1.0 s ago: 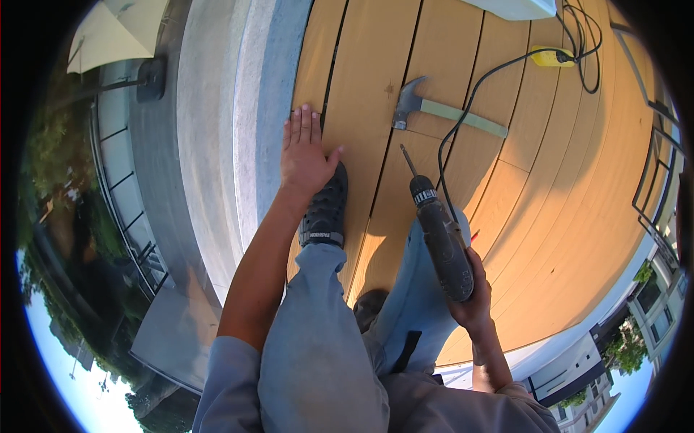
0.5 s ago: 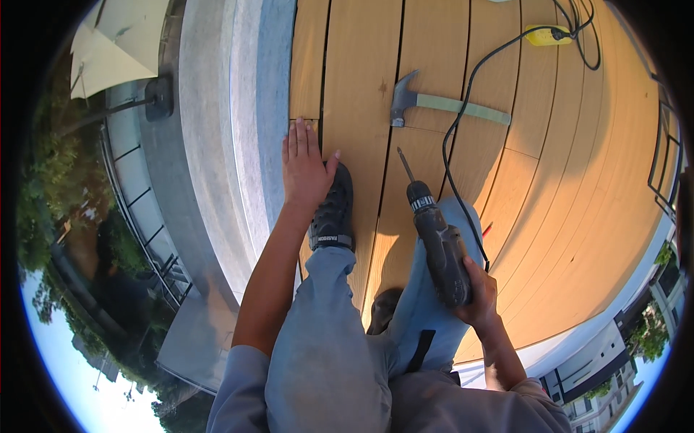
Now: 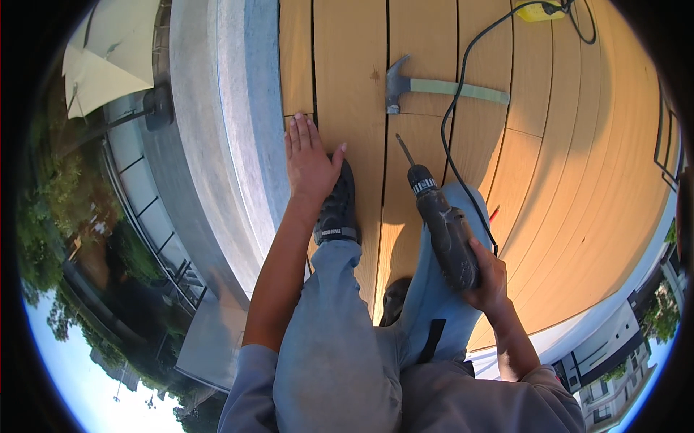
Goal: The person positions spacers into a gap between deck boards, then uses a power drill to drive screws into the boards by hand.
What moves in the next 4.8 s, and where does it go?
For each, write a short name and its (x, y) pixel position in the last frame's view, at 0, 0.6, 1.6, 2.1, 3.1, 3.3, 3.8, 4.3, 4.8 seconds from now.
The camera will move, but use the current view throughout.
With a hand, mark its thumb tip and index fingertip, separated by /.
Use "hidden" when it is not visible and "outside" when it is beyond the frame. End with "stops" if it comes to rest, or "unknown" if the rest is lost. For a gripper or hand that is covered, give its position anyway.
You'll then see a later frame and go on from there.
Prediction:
black corded power drill: (446, 231) (437, 233) (455, 282) (473, 272) (479, 269) (476, 272) (472, 272) (462, 270) (465, 276)
right hand: (458, 274)/(473, 236) (452, 272)/(465, 236) (456, 306)/(478, 285) (463, 297)/(491, 275) (465, 296)/(491, 273) (467, 299)/(495, 277) (465, 301)/(492, 277) (456, 303)/(482, 273) (451, 302)/(476, 270)

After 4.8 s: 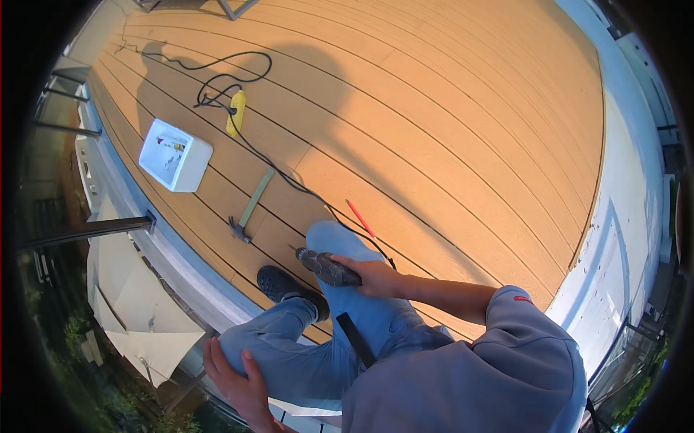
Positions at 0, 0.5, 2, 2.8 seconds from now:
black corded power drill: (329, 268) (318, 274) (368, 181) (486, 291)
white foam box of hardware: (175, 156) (175, 156) (166, 173) (256, 123)
left hand: (240, 354)/(212, 342) (238, 354)/(218, 339) (177, 220)/(182, 223) (212, 171)/(211, 164)
right hand: (353, 288)/(333, 257) (345, 290)/(324, 259) (377, 212)/(381, 173) (475, 302)/(475, 293)

